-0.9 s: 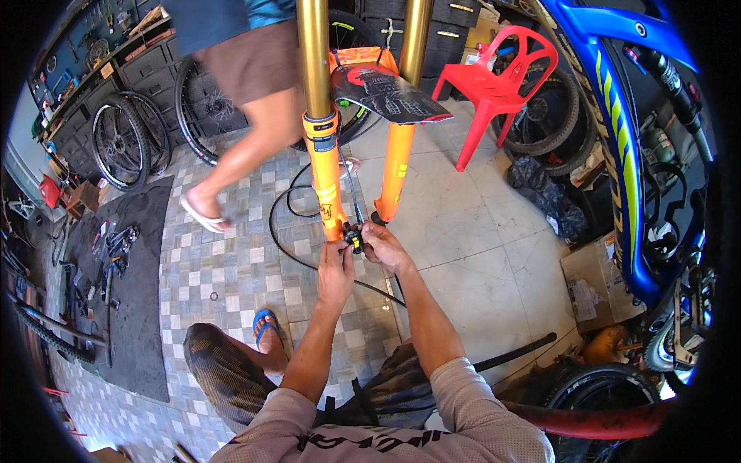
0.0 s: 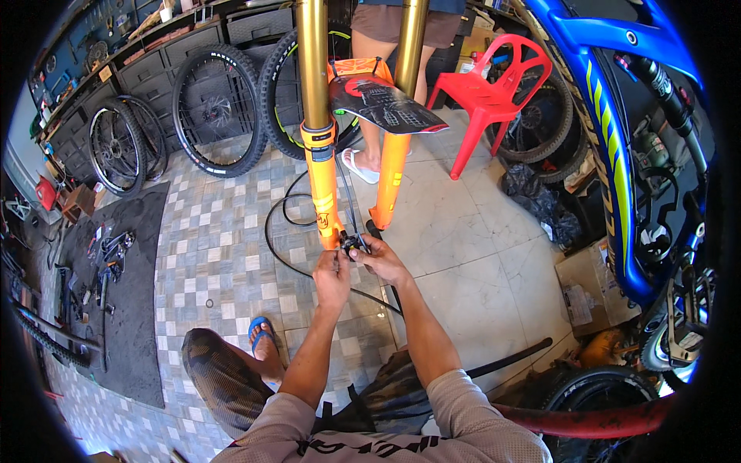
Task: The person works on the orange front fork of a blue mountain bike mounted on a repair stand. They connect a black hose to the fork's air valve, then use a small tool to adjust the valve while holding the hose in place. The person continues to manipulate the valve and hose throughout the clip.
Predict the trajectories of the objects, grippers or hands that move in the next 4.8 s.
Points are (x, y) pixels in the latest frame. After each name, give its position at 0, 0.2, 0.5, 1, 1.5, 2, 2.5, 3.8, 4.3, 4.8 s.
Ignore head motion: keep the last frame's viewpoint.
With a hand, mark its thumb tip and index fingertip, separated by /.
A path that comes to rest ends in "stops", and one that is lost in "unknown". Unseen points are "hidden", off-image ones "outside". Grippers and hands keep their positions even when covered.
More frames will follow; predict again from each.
right hand: (349, 250)/(347, 243) (354, 249)/(349, 246) (358, 250)/(351, 238) (357, 250)/(350, 238) (360, 252)/(350, 239) (362, 256)/(351, 239) (362, 240)/(353, 237) (366, 226)/(356, 241) (369, 211)/(349, 233) (373, 210)/(354, 236)

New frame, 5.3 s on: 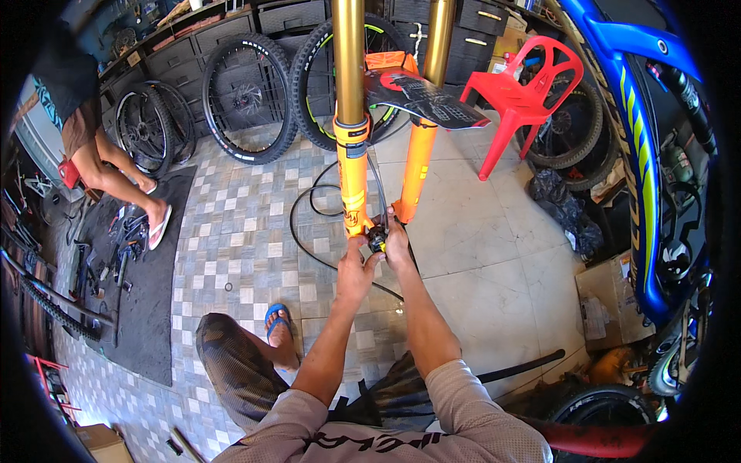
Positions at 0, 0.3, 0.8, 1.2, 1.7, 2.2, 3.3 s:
small hex tool with yellow band: (383, 245) (389, 246) (394, 245) (394, 242) (392, 245) (409, 277) (244, 208)
left hand: (380, 255)/(362, 240) (383, 256)/(364, 239) (360, 261)/(350, 254) (351, 270)/(346, 270) (358, 276)/(354, 277) (346, 276)/(349, 279) (198, 233)/(200, 249)
right hand: (394, 206)/(372, 224) (399, 213)/(374, 219) (386, 253)/(394, 246) (389, 245)/(398, 241) (385, 248)/(396, 245) (400, 282)/(409, 282) (237, 216)/(244, 207)

